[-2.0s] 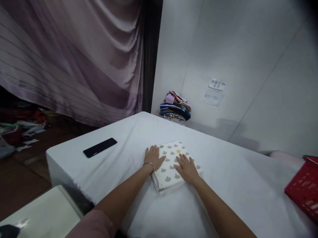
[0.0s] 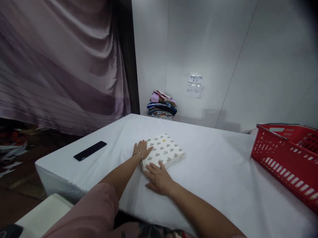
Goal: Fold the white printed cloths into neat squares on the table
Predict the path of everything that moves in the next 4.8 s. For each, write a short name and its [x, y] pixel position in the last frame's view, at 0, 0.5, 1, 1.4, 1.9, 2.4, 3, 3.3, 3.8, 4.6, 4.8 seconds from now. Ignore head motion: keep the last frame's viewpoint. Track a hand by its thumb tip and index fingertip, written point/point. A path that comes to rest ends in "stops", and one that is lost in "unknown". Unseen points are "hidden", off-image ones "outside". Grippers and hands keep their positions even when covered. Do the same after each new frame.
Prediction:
folded white cloth with grey print: [161, 151] [162, 154] [169, 156] [169, 155] [169, 155] [169, 155] [169, 155] [169, 155] [168, 155] [170, 159] [170, 159]
left hand: [152, 147]/[146, 142] [151, 144]/[148, 143] [150, 151]/[147, 153] [156, 157]/[156, 149] [164, 149]/[163, 142] [164, 150]/[162, 143] [164, 150]/[163, 143] [164, 150]/[163, 143] [150, 151]/[149, 152] [166, 163]/[165, 153] [166, 165]/[165, 155]
right hand: [146, 187]/[143, 174] [179, 151]/[183, 147] [185, 144]/[188, 138] [166, 161]/[168, 151] [165, 163]/[168, 154] [175, 144]/[180, 139] [171, 157]/[174, 150] [169, 184]/[170, 169] [181, 171]/[187, 165] [175, 159]/[176, 148] [177, 162]/[179, 154]

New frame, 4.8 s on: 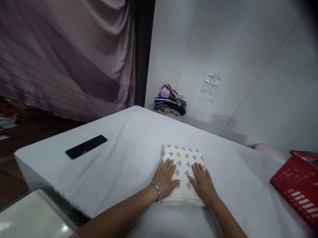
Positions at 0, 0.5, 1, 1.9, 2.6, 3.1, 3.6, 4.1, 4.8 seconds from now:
folded white cloth with grey print: [183, 172] [183, 172] [183, 172] [183, 172] [183, 173] [176, 159] [175, 158] [180, 170] [181, 169]
left hand: [179, 182]/[177, 167] [178, 159]/[172, 148] unknown
right hand: [190, 178]/[192, 166] [190, 176]/[192, 166] [185, 155]/[189, 149] [176, 160]/[178, 152] [203, 181]/[207, 172] [195, 180]/[197, 168] [194, 153]/[196, 149] [202, 176]/[204, 168] [208, 171]/[205, 167]

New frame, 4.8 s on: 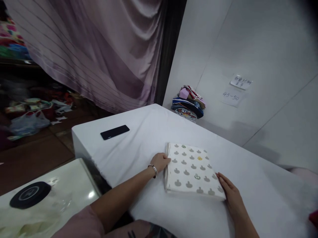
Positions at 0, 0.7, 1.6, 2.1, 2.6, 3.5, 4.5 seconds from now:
left hand: [170, 159]/[167, 163] [171, 150]/[168, 154] [170, 144]/[169, 149] [170, 144]/[168, 150] [174, 149]/[168, 151] stops
right hand: [220, 178]/[218, 174] [219, 177]/[217, 174] [219, 177]/[217, 174] [219, 178]/[217, 174] [219, 177]/[217, 174] [213, 177]/[212, 169] [178, 193]/[172, 191]

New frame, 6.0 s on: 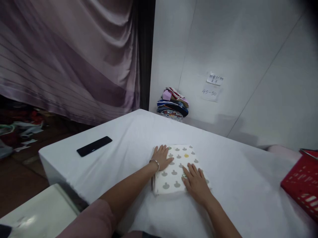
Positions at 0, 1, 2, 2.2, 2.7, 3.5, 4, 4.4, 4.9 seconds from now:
right hand: [183, 179]/[183, 168] [175, 151]/[179, 145] [180, 159]/[176, 149] [181, 163]/[175, 150] [183, 167]/[174, 156] [221, 168]/[227, 148] [230, 168]/[238, 148] [231, 165]/[235, 148] [233, 164]/[240, 148]

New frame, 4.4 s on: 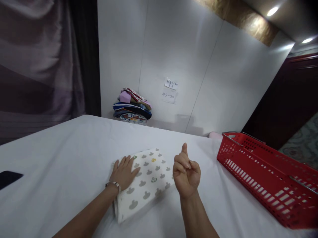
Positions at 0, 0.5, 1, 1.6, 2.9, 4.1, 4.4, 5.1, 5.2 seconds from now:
folded white cloth with grey print: [143, 180] [143, 180] [143, 180] [143, 180] [146, 178] [158, 178] [158, 178] [156, 185] [153, 188]
right hand: [190, 161]/[190, 145] [191, 159]/[194, 144] [173, 163]/[169, 148] [139, 189]/[138, 168] [167, 173]/[170, 165] [146, 225]/[142, 200] [146, 229]/[140, 206] [163, 230]/[148, 221] [164, 232]/[149, 224]

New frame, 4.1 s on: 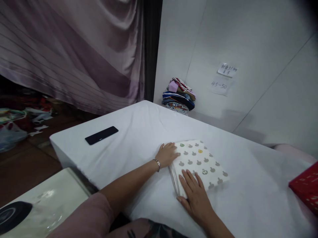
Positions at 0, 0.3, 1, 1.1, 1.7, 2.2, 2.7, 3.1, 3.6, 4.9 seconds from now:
folded white cloth with grey print: [196, 165] [195, 165] [193, 170] [190, 172] [189, 172] [189, 172] [186, 154] stops
left hand: [179, 154]/[177, 148] [176, 147]/[173, 145] [173, 155]/[168, 156] [171, 157]/[166, 158] [177, 153]/[172, 154] [176, 152]/[172, 154] [172, 142]/[169, 146] [170, 146]/[166, 149] [170, 147]/[165, 149] [180, 166]/[181, 165]
right hand: [180, 196]/[179, 176] [180, 199]/[177, 180] [194, 210]/[183, 194] [195, 212]/[183, 197] [201, 178]/[203, 166] [211, 169]/[219, 161] [206, 150]/[210, 146] [207, 169]/[210, 164] [204, 174]/[209, 165] [198, 175]/[192, 172]

